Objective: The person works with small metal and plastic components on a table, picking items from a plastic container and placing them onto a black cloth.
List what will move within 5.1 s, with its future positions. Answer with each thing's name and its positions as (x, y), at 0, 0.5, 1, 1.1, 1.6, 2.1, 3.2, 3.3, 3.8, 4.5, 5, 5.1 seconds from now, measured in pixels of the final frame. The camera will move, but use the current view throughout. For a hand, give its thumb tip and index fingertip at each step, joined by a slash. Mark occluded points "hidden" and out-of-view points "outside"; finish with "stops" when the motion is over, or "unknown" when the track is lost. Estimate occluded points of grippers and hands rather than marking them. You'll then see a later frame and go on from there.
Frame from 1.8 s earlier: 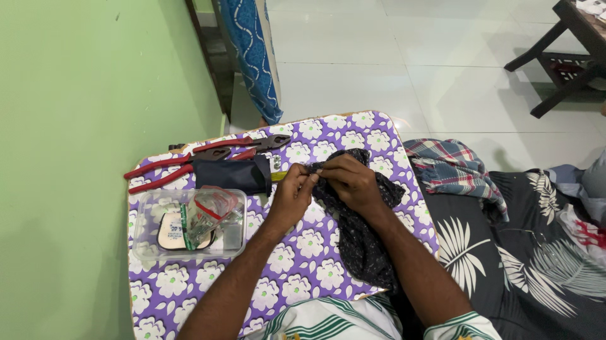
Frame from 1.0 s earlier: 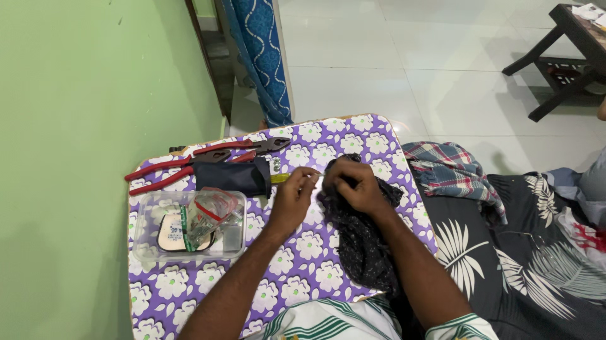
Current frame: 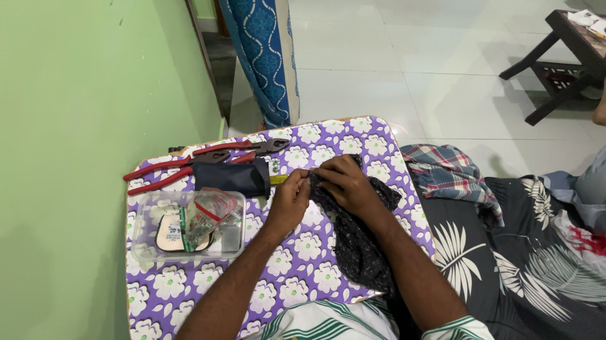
small metal bolt with nut: hidden hidden (311, 177) (310, 177) (309, 174) (308, 172) (297, 185) (297, 185) (303, 179) (299, 184) stops
left hand: (311, 181)/(316, 180) (313, 178)/(312, 193) (309, 174)/(310, 186) (305, 173)/(310, 181) (309, 175)/(312, 185) (310, 175)/(310, 173) (312, 178)/(315, 184) (311, 177)/(316, 183) (312, 178)/(314, 178) (314, 183)/(312, 187) stops
right hand: (321, 185)/(315, 170) (318, 185)/(324, 184) (326, 174)/(325, 167) (331, 168)/(329, 160) (320, 178)/(320, 171) (328, 169)/(328, 158) (320, 180)/(320, 175) (321, 182)/(320, 175) (328, 174)/(330, 165) (324, 183)/(317, 173) (327, 181)/(321, 174) (330, 176)/(323, 169)

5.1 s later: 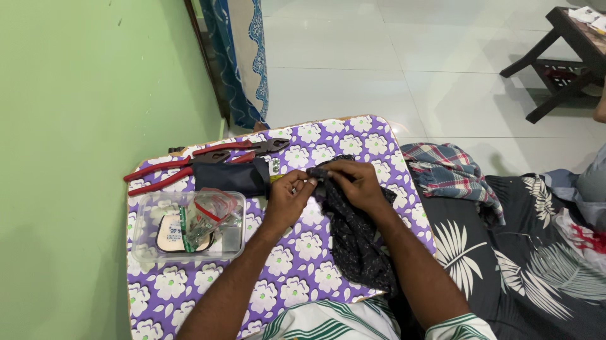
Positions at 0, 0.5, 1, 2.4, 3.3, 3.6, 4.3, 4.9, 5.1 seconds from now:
black speckled cloth: (357, 231) (356, 231) (356, 231) (357, 218) (357, 227) stops
left hand: (315, 182)/(313, 188) (313, 179)/(312, 183) (317, 179)/(314, 172) (380, 238)/(380, 237) (319, 178)/(316, 181) (313, 178)/(312, 180) (316, 179)/(313, 183) (316, 180)/(314, 177) (315, 180)/(314, 177)
right hand: (330, 174)/(323, 168) (321, 186)/(325, 178) (324, 183)/(316, 169) (327, 179)/(321, 165) (330, 177)/(322, 168) (332, 177)/(327, 168) (318, 186)/(316, 175) (330, 176)/(326, 166) (334, 173)/(332, 162)

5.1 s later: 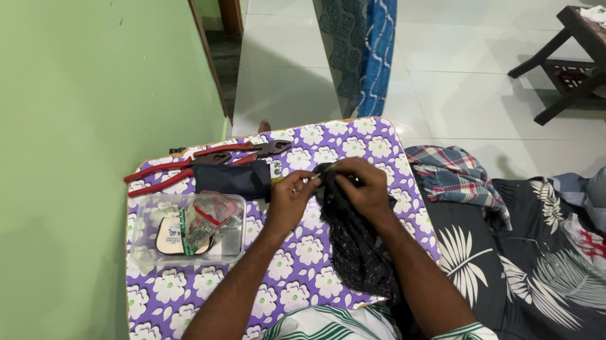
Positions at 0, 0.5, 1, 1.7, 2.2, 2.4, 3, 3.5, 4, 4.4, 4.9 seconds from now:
small metal bolt with nut: (308, 179) hidden hidden (309, 172) (312, 179) (307, 176) (314, 177) (345, 194) (316, 174) stops
left hand: (317, 183)/(316, 180) (317, 183)/(318, 192) (315, 180)/(316, 188) (302, 169)/(314, 168) (302, 172)/(313, 173) (299, 172)/(312, 171) (303, 175)/(314, 178) (340, 191)/(348, 198) (311, 176)/(313, 174) (315, 179)/(315, 169) (310, 177)/(309, 165)
right hand: (337, 176)/(334, 165) (328, 187)/(324, 177) (329, 185)/(328, 177) (321, 189)/(314, 172) (327, 185)/(325, 174) (350, 172)/(344, 157) (322, 184)/(320, 176) (347, 162)/(348, 155) (335, 163)/(331, 156) (326, 173)/(323, 165) (323, 178)/(322, 166)

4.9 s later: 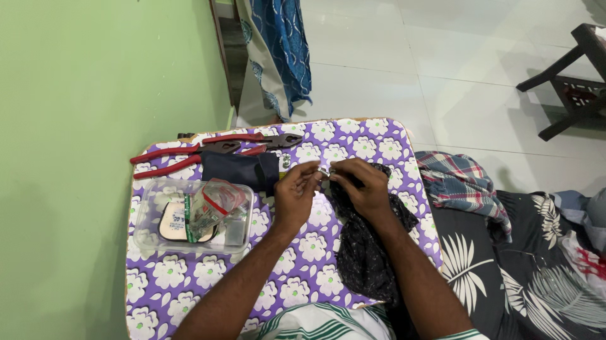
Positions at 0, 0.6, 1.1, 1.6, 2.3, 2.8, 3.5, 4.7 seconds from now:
black speckled cloth: (367, 239) (367, 239) (369, 238) (368, 237) (368, 239) (368, 239) (372, 238) (378, 233)
left hand: (320, 175)/(320, 163) (324, 177)/(323, 165) (326, 178)/(326, 167) (326, 179)/(324, 170) (326, 180)/(326, 170) (326, 180)/(326, 171) (328, 182)/(331, 172) (324, 179)/(326, 170)
right hand: (333, 177)/(334, 164) (333, 175)/(333, 163) (337, 176)/(337, 165) (360, 162)/(339, 162) (355, 162)/(337, 176) (343, 174)/(339, 170) (337, 179)/(337, 171) (337, 181)/(336, 168)

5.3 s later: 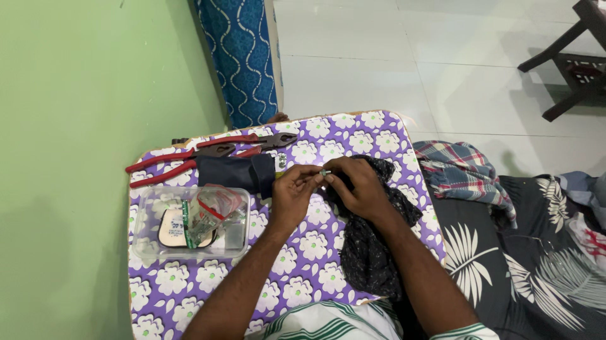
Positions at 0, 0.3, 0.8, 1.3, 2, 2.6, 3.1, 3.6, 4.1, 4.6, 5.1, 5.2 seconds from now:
black speckled cloth: (371, 232) (372, 234) (370, 233) (381, 225) stops
small metal bolt with nut: (324, 173) (326, 176) (326, 167) (326, 157) (274, 159) hidden hidden hidden hidden hidden hidden (240, 199)
clear red-edged zip bag of hardware: (212, 212) (212, 212) (212, 212) (212, 212) (217, 211) (221, 209) (228, 199) (241, 201) (230, 209) (233, 212) (231, 211) (222, 212)
left hand: (320, 178)/(321, 169) (322, 181)/(324, 174) (320, 178)/(322, 174) (328, 202)/(323, 181) (193, 252)/(181, 202) (200, 247)/(183, 222) (165, 214)/(163, 192) (198, 217)/(179, 172) (196, 226)/(188, 179) (204, 233)/(200, 188) (199, 232)/(203, 217) (186, 227)/(189, 213)
right hand: (327, 178)/(327, 167) (329, 171)/(330, 175) (326, 175)/(329, 175) (326, 160)/(325, 153) (280, 166)/(271, 152) (232, 208)/(220, 204) (229, 200)/(227, 181) (237, 227)/(223, 215) (220, 232)/(208, 219) (224, 238)/(216, 227) (238, 222)/(236, 208) (242, 207)/(243, 197)

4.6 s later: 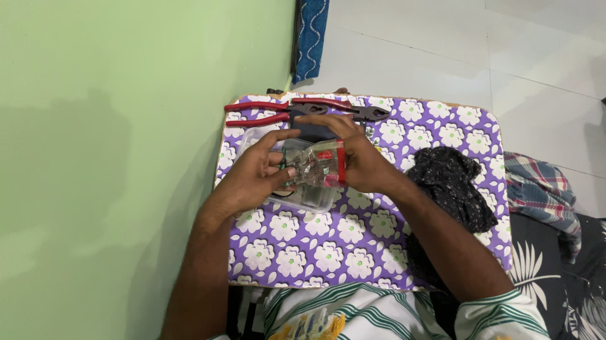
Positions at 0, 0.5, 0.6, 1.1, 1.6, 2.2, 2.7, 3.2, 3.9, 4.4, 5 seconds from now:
small metal bolt with nut: hidden hidden (333, 150) (388, 147) (412, 144) (415, 150) (399, 158) (397, 159) (399, 158) (400, 157) (396, 158)
clear red-edged zip bag of hardware: (316, 164) (314, 162) (304, 162) (298, 166) (325, 157) (317, 160) stops
clear plastic container: (287, 172) (287, 172) (287, 172) (279, 168) (300, 161) (289, 162) stops
left hand: (297, 174)/(300, 131) (290, 172)/(293, 160) (278, 165)/(281, 154) (289, 186)/(288, 147) (331, 169)/(330, 137) (418, 159)/(420, 143) (400, 164)/(403, 156) (400, 164)/(402, 157) stops
right hand: (313, 183)/(308, 170) (326, 172)/(329, 158) (333, 158)/(337, 149) (390, 152)/(394, 144) (414, 149)/(415, 138) (419, 154)/(419, 145) (407, 163)/(404, 155) (403, 164)/(403, 155) (406, 158)/(403, 145) (406, 159)/(406, 151) (403, 158)/(400, 153)

